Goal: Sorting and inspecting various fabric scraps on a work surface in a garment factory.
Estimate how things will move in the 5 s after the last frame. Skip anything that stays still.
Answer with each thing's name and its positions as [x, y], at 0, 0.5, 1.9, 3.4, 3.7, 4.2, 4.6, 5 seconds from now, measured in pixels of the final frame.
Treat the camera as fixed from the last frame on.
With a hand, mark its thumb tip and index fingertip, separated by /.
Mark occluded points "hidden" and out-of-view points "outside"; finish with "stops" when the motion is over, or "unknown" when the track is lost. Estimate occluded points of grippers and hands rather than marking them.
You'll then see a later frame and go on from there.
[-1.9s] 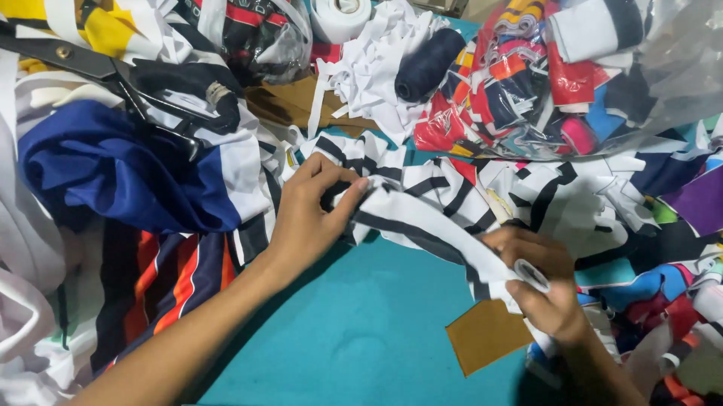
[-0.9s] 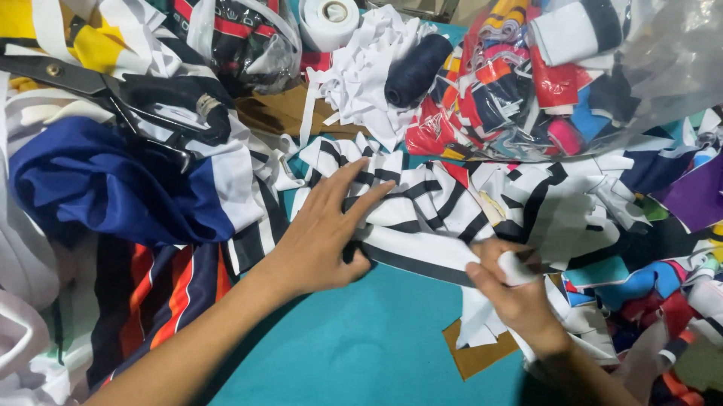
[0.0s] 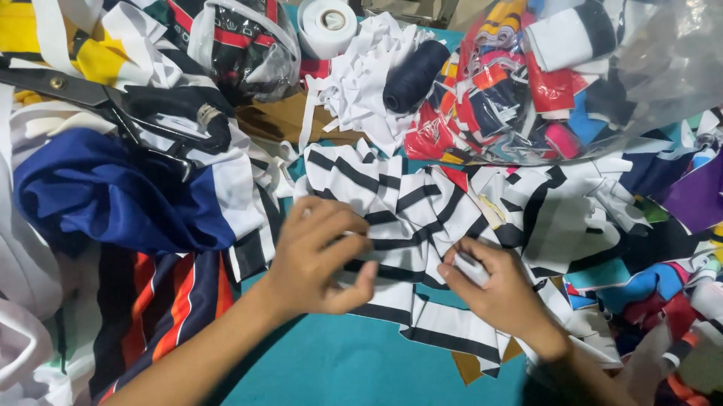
black-and-white striped fabric: [401, 239] [406, 236] [405, 215] [403, 226] stops
thread snips with white-wrapped handle: [470, 267] [486, 263] [490, 241] [450, 276] [437, 277] [439, 291] [434, 281] [433, 279]
left hand: [372, 261]/[358, 255] [405, 307]/[411, 226] [429, 303]/[416, 252] [400, 257]/[400, 234] [402, 263]/[404, 230] [411, 269]/[411, 233] [413, 276]/[414, 237] [413, 280]/[414, 241]
right hand: [441, 267]/[448, 272] [454, 267]/[455, 259] [476, 249]/[439, 230] [437, 279]/[413, 274] [449, 280]/[419, 265] [444, 279]/[425, 265] [436, 279]/[414, 260] [437, 279]/[420, 260]

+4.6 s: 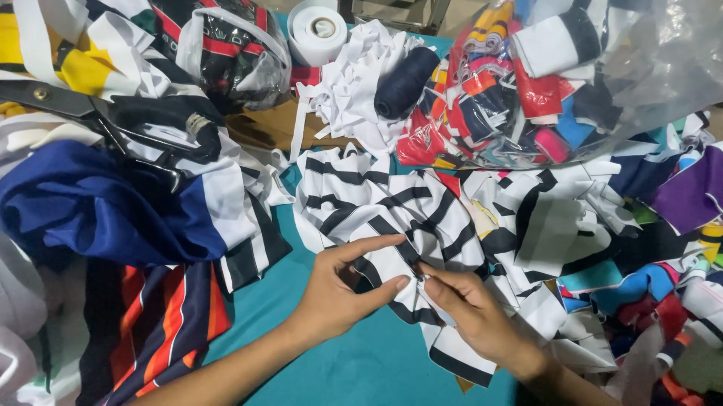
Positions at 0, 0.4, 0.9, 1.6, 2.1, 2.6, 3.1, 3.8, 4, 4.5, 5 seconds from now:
right hand: [429, 281]/[408, 263] [431, 281]/[414, 262] [428, 277]/[401, 281] [426, 278]/[408, 287] [429, 275]/[434, 306] [430, 275]/[425, 303] [429, 274]/[428, 304] [428, 277]/[436, 307] [426, 278]/[444, 310] stops

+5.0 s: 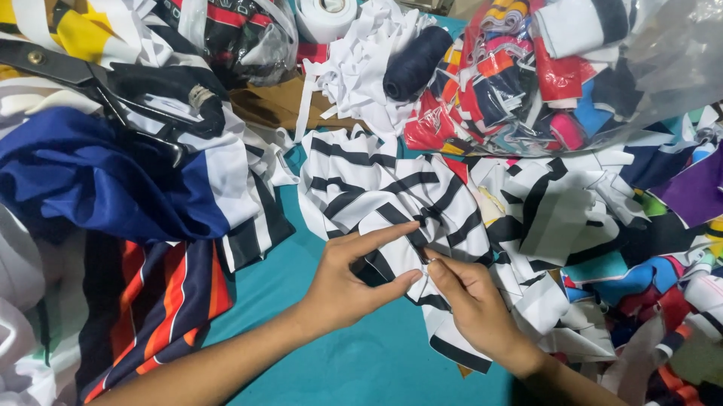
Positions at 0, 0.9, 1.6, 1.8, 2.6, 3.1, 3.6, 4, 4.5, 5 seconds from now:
left hand: [419, 274]/[415, 225] [410, 255]/[407, 217] [417, 272]/[411, 222] [417, 271]/[411, 221] [417, 274]/[412, 223] [418, 277]/[414, 224] [418, 280]/[415, 224] [419, 280]/[415, 224] [406, 257]/[405, 215] [415, 276]/[410, 219]
right hand: [432, 263]/[454, 295] [432, 259]/[417, 283] [434, 260]/[420, 281] [435, 260]/[419, 283] [434, 261]/[430, 288] [434, 262]/[417, 279] [436, 263]/[415, 262] [436, 264]/[420, 251] [434, 261]/[406, 259] [437, 260]/[431, 291]

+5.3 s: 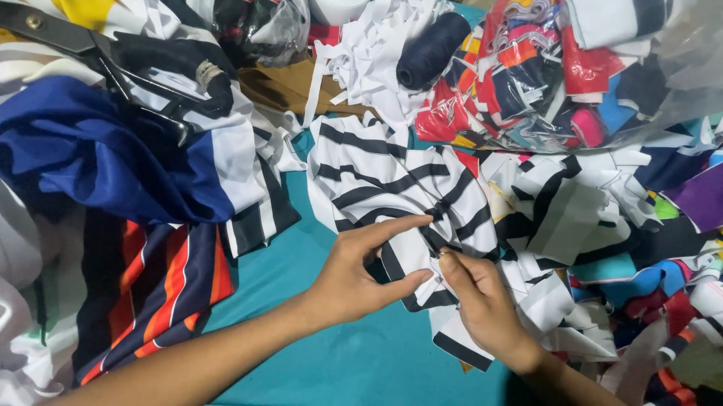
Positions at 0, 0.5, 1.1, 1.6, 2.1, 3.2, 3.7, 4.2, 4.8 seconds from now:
black-and-white striped fabric: [409, 204] [409, 204] [409, 204] [409, 203] [409, 200] [411, 198] [418, 215] [420, 213] [432, 223]
thread snips with white-wrapped handle: [439, 255] [441, 254] [440, 254] [439, 254] [440, 254] [442, 248] [490, 251] hidden hidden
left hand: [429, 274]/[429, 219] [429, 275]/[430, 215] [429, 275]/[429, 209] [429, 276]/[427, 209] [427, 273]/[423, 201] [407, 235]/[413, 206] [382, 207]/[338, 144] [357, 177]/[324, 126] [396, 240]/[407, 231]
right hand: [445, 256]/[452, 290] [446, 254]/[447, 288] [446, 254]/[443, 287] [445, 256]/[448, 289] [447, 256]/[431, 277] [455, 254]/[434, 241] [462, 280]/[461, 253] [511, 294]/[524, 251] [496, 293]/[477, 298]

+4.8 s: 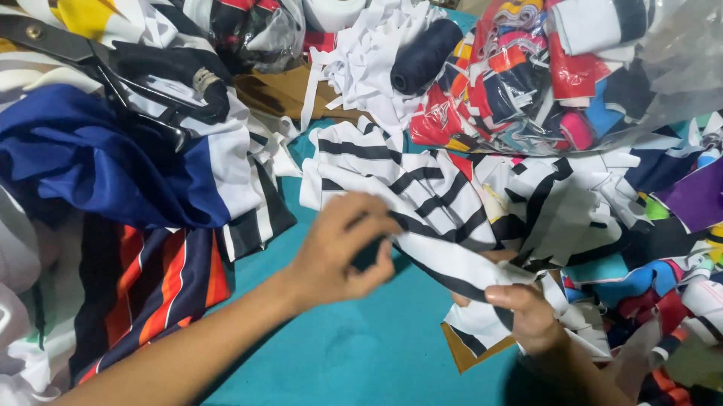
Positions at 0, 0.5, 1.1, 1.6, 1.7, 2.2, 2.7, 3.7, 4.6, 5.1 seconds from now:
black-and-white striped fabric: [424, 223] [418, 222] [408, 217] [407, 216] [408, 216] [405, 214] stops
thread snips with white-wrapped handle: hidden hidden [450, 285] [433, 305] [434, 304] [453, 285] [433, 271] [435, 266] stops
left hand: [387, 240]/[398, 231] [435, 314]/[445, 275] [423, 263]/[433, 241] [410, 250]/[427, 245] [408, 250]/[427, 244] [410, 252]/[414, 226] [414, 260]/[418, 232] [414, 264]/[419, 226] stops
right hand: [486, 291]/[468, 297] [490, 298]/[439, 308] [421, 288]/[415, 308] [404, 307]/[405, 315] [405, 301]/[413, 314] [462, 280]/[438, 248] [441, 274]/[432, 253] [439, 266]/[418, 256] [435, 267]/[417, 279] [436, 266]/[425, 246]

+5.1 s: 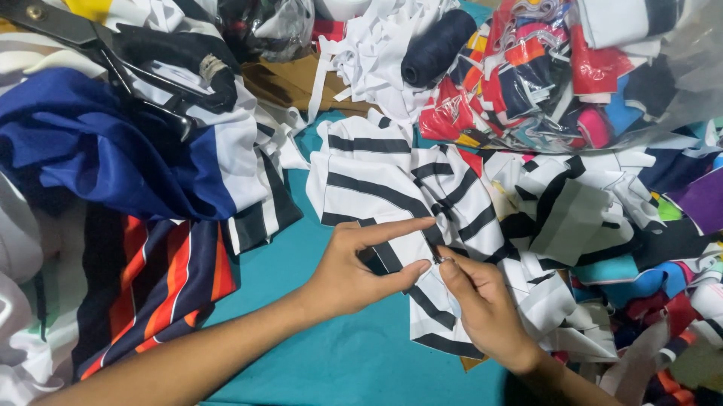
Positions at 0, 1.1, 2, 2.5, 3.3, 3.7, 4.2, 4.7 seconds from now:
right hand: [446, 263]/[434, 242] [447, 261]/[425, 253] [448, 262]/[436, 244] [450, 261]/[437, 243] [450, 259]/[424, 258] stops

